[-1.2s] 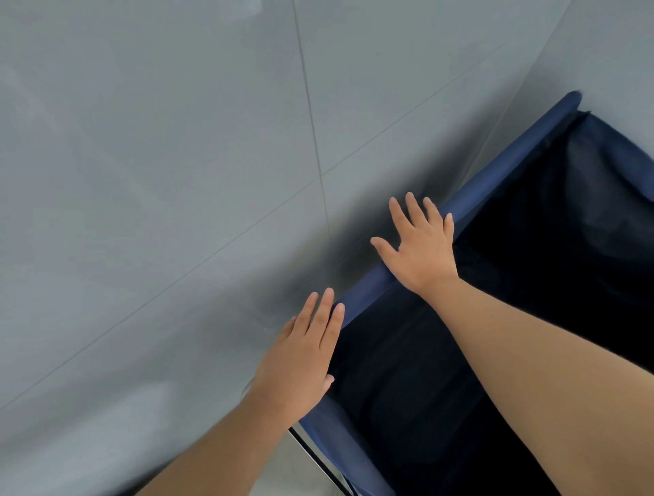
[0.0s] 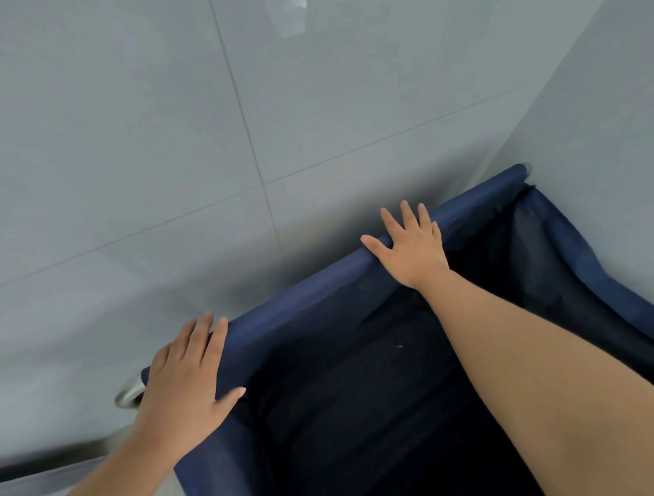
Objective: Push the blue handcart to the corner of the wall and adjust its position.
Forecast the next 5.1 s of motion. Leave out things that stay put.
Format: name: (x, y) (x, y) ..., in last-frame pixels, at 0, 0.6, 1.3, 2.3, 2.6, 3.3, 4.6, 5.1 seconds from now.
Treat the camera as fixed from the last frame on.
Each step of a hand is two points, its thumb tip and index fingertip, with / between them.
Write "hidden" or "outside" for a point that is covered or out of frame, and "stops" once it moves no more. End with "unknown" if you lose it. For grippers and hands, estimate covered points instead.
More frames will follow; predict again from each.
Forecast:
blue fabric handcart: (429, 389) (420, 374) (406, 367) (381, 348) (380, 349) (367, 423) (367, 439) (368, 436)
left hand: (238, 396)/(216, 327) (243, 389)/(225, 314) (237, 371)/(244, 297) (221, 370)/(249, 295) (223, 360)/(248, 297) (215, 351)/(237, 301) (218, 358)/(246, 311) (218, 354)/(245, 309)
right hand: (366, 236)/(385, 209) (370, 227)/(390, 203) (369, 219)/(394, 195) (335, 224)/(371, 216) (328, 218)/(366, 210) outside outside outside

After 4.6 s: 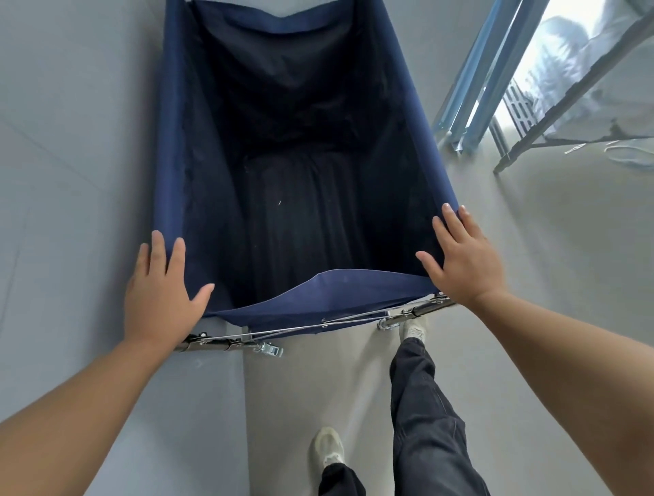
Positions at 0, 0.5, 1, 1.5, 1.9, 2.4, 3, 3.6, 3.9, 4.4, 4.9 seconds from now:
blue fabric handcart: (301, 174) (300, 173) (300, 169) (299, 160) (308, 167) (315, 177) (310, 172) (307, 164) stops

